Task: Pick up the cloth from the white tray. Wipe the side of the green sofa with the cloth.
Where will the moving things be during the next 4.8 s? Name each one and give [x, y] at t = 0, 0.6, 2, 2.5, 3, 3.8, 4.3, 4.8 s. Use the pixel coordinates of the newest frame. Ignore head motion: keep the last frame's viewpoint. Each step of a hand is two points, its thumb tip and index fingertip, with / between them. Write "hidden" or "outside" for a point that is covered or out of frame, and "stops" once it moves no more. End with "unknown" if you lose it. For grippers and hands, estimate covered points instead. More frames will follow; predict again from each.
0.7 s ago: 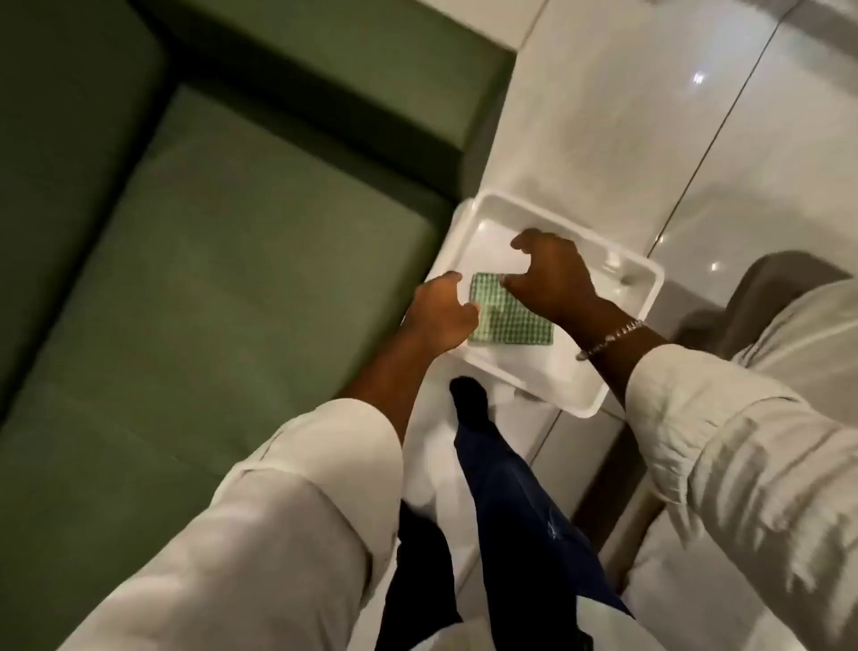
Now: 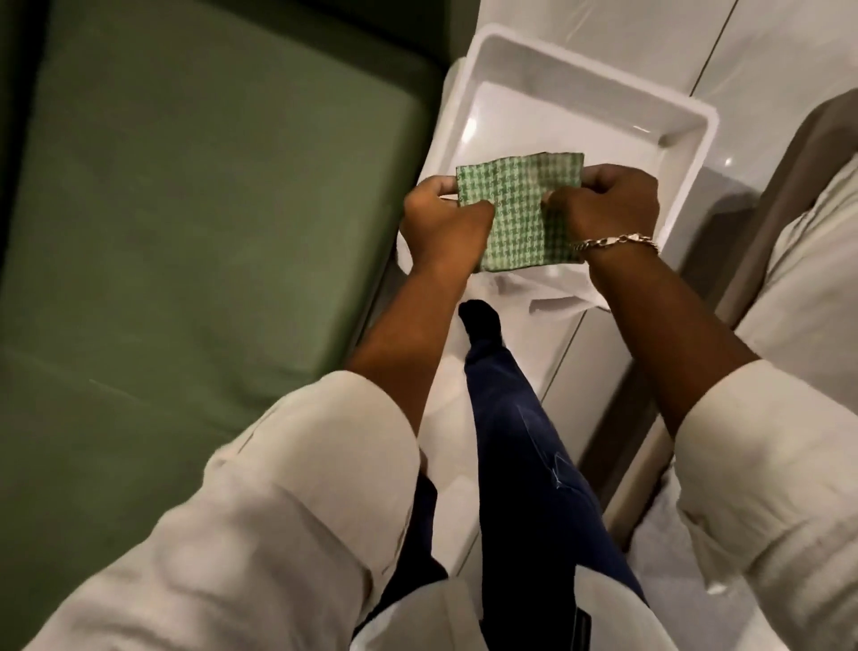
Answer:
green checkered cloth: [521, 212] [406, 435] [335, 453] [331, 461] [342, 435] [350, 400] [357, 386] [364, 373]
left hand: [485, 215]/[478, 192] [387, 435]/[383, 416] [333, 431]/[335, 384] unknown
right hand: [557, 199]/[559, 196] [419, 429]/[428, 419] [326, 453]/[342, 431] [317, 463]/[335, 443] [322, 439]/[343, 417] [337, 405]/[355, 383] unknown

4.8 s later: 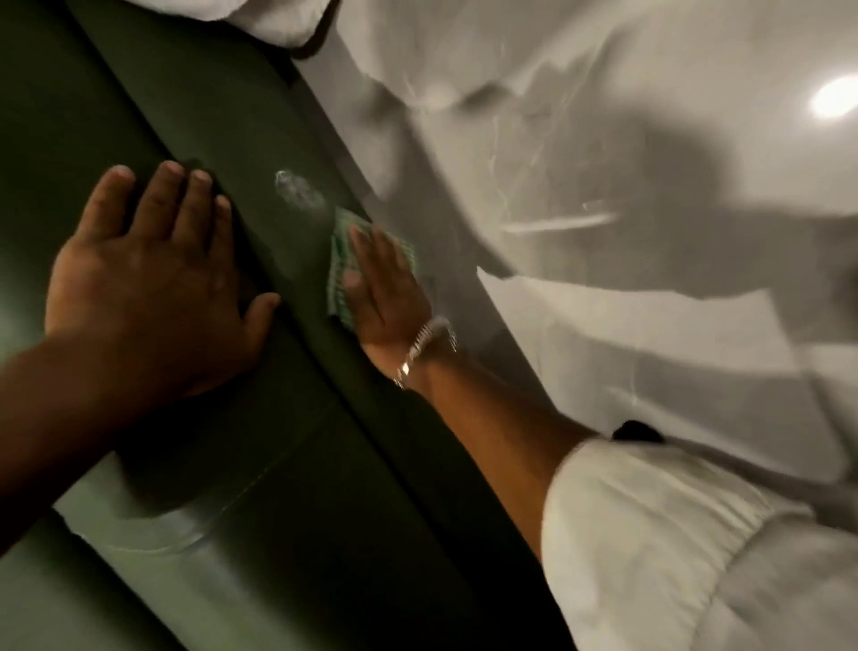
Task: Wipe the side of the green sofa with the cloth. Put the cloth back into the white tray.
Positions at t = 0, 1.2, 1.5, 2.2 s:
green checkered cloth: [369, 268] [366, 297] [491, 312] hidden
left hand: [276, 284]/[207, 192] [382, 357]/[328, 276] [502, 252]/[459, 216] unknown
right hand: [347, 266]/[351, 222] [374, 312]/[347, 280] [499, 293]/[459, 232] unknown

